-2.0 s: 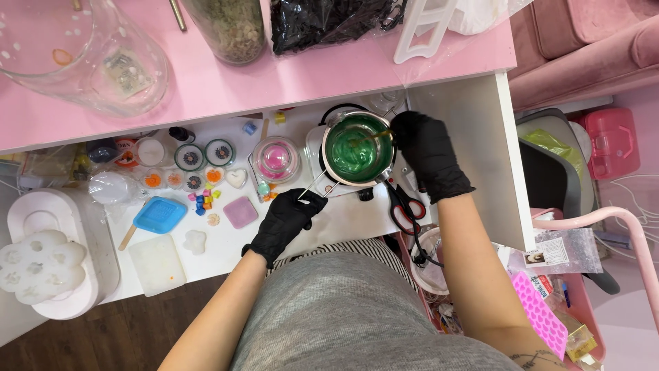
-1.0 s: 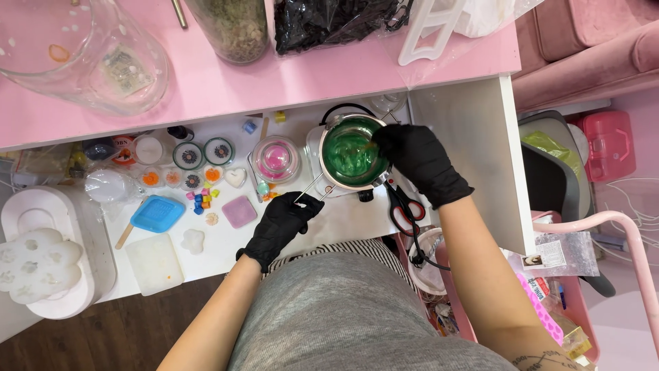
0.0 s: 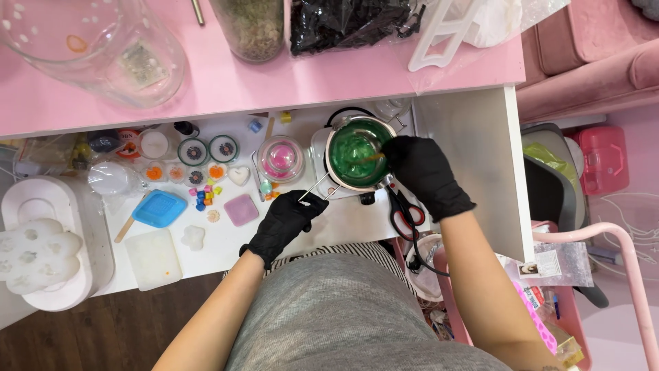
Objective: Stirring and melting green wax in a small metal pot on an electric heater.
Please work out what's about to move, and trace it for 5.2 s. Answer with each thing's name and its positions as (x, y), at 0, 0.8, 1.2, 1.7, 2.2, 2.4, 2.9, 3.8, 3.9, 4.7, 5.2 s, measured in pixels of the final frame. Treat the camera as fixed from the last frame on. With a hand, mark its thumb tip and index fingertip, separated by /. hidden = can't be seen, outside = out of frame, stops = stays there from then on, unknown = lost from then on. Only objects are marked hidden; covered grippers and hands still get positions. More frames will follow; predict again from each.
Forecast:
gold stirring spoon: (375, 157) (385, 145) (370, 145) (379, 137) (388, 141) (380, 154) (389, 166) (384, 165) (383, 169) (391, 172) (390, 166)
left hand: (319, 209)/(324, 207) (321, 208)/(319, 211) (322, 207)/(317, 211) (318, 207)/(317, 209) (318, 210)/(306, 218) (322, 211)/(306, 222) stops
right hand: (394, 153)/(392, 148) (404, 142)/(399, 138) (392, 145)/(389, 136) (389, 134)/(389, 133) (409, 148)/(395, 140) (405, 156)/(396, 150) (413, 167)/(405, 162) (412, 169)/(402, 164) (413, 169)/(402, 164) (418, 172)/(413, 166) (418, 170)/(412, 163)

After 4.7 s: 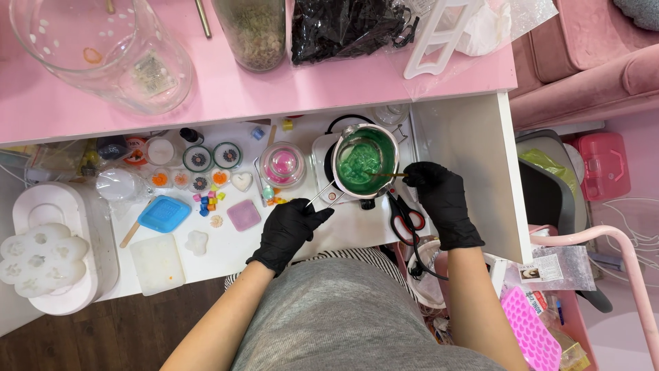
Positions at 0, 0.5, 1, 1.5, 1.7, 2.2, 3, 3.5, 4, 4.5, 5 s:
gold stirring spoon: (390, 175) (389, 170) (386, 174) (384, 180) (385, 173) (376, 165) stops
right hand: (417, 175)/(411, 170) (417, 173)/(411, 167) (412, 179)/(406, 173) (407, 181)/(402, 177) (409, 176)/(404, 172) (417, 190)/(414, 179) (382, 197)/(362, 202) (371, 205)/(367, 193) (368, 198)/(361, 197) (357, 204)/(366, 208) (415, 189)/(417, 177)

